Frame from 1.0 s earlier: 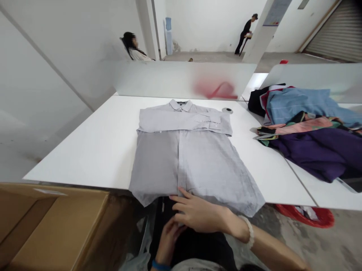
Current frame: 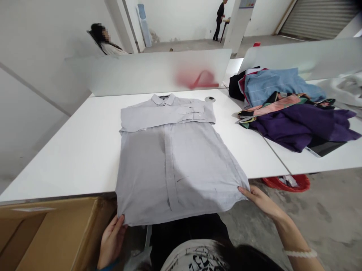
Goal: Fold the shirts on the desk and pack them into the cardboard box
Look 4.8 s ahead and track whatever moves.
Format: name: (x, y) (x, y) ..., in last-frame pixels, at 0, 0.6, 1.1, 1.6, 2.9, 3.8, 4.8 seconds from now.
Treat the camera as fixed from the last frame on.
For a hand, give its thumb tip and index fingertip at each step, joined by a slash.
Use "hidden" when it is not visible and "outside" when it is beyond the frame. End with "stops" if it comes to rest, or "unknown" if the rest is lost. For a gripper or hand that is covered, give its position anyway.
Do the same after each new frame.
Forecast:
light grey button-up shirt: (171, 157) (172, 159) (173, 158) (172, 156) (165, 130) (166, 132) (176, 154)
right hand: (238, 187)/(237, 196) (243, 195)/(242, 200) (246, 189)/(238, 189) (246, 194)/(242, 198) (203, 95)/(198, 102) (193, 120)/(194, 113) (184, 173)/(179, 159)

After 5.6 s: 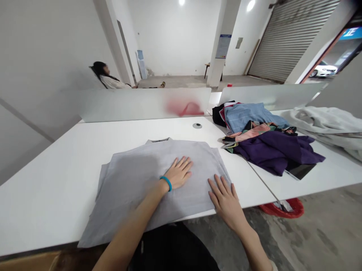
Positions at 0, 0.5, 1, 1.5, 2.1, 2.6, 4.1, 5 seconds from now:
light grey button-up shirt: (158, 188) (158, 188) (158, 188) (159, 189) (169, 197) (174, 195) (135, 194) (140, 195)
left hand: (190, 171)/(192, 162) (141, 171)/(139, 162) (212, 214)/(212, 204) (211, 213)/(212, 204) (218, 226)/(221, 222) (179, 168)/(176, 160) (134, 217)/(129, 199) (133, 192)/(123, 182)
right hand: (211, 194)/(208, 181) (212, 195)/(208, 181) (238, 206)/(231, 216) (226, 208)/(214, 218) (237, 211)/(221, 208) (240, 210)/(233, 197) (142, 226)/(140, 203) (153, 152)/(154, 144)

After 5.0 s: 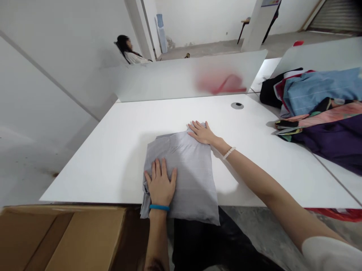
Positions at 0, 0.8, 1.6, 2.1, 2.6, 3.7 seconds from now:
light grey button-up shirt: (181, 175) (181, 175) (186, 181) (184, 183) (21, 250) (94, 270)
left hand: (175, 171)/(163, 160) (168, 142)/(158, 137) (170, 153)/(169, 147) (160, 150)/(161, 146) outside (114, 254)/(99, 251)
right hand: (189, 133)/(189, 124) (225, 206)/(215, 217) (219, 214)/(213, 215) (220, 219)/(219, 213) (95, 242)/(89, 227) (86, 256)/(100, 251)

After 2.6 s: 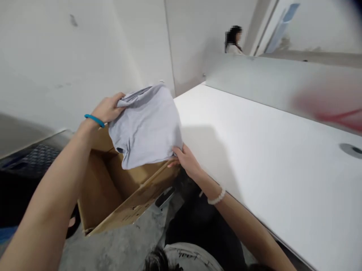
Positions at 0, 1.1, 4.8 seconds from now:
light grey button-up shirt: (147, 128) (139, 171) hidden
left hand: (129, 104)/(126, 102) (150, 172)/(144, 164) (272, 101)/(250, 70)
right hand: (172, 149)/(170, 141) (154, 156)/(157, 160) unknown

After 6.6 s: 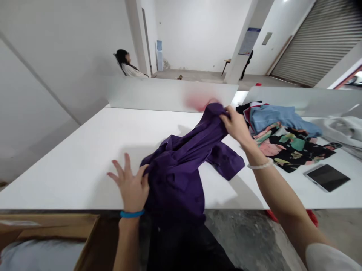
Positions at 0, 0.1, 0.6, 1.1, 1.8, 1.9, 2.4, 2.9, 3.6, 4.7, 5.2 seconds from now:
purple long-sleeved shirt: (181, 169) (182, 164) (181, 174) (172, 175) (180, 174) (181, 174) (180, 175) (182, 146) (177, 166) (180, 163) (179, 167)
left hand: (147, 173)/(151, 166) (136, 164)/(141, 156) (196, 183)/(197, 176) (104, 172)/(90, 152) (193, 193)/(191, 201) (186, 171)/(184, 174) (163, 143)/(156, 143) (151, 81)/(135, 66) (177, 154)/(173, 144) (193, 140)/(189, 134) (189, 134)/(187, 130)
right hand: (220, 115)/(219, 113) (255, 102)/(252, 99) (195, 150)/(185, 145) (198, 152)/(195, 150) (262, 152)/(258, 145) (239, 143)/(235, 138) (210, 134)/(210, 133) (237, 77)/(239, 73) (216, 183)/(219, 182) (223, 184)/(220, 187) (259, 232)/(260, 233)

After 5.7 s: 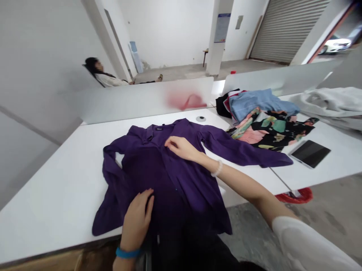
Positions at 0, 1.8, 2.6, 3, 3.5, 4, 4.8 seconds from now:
purple long-sleeved shirt: (167, 177) (168, 178) (171, 177) (173, 174) (173, 167) (175, 165) (175, 162)
left hand: (152, 199)/(154, 189) (87, 203)/(87, 187) unknown
right hand: (169, 145)/(165, 146) (156, 134)/(154, 130) (188, 120)/(181, 117) (181, 129)/(171, 131) (180, 125)/(172, 127) (179, 112)/(174, 114) (176, 114)/(176, 113)

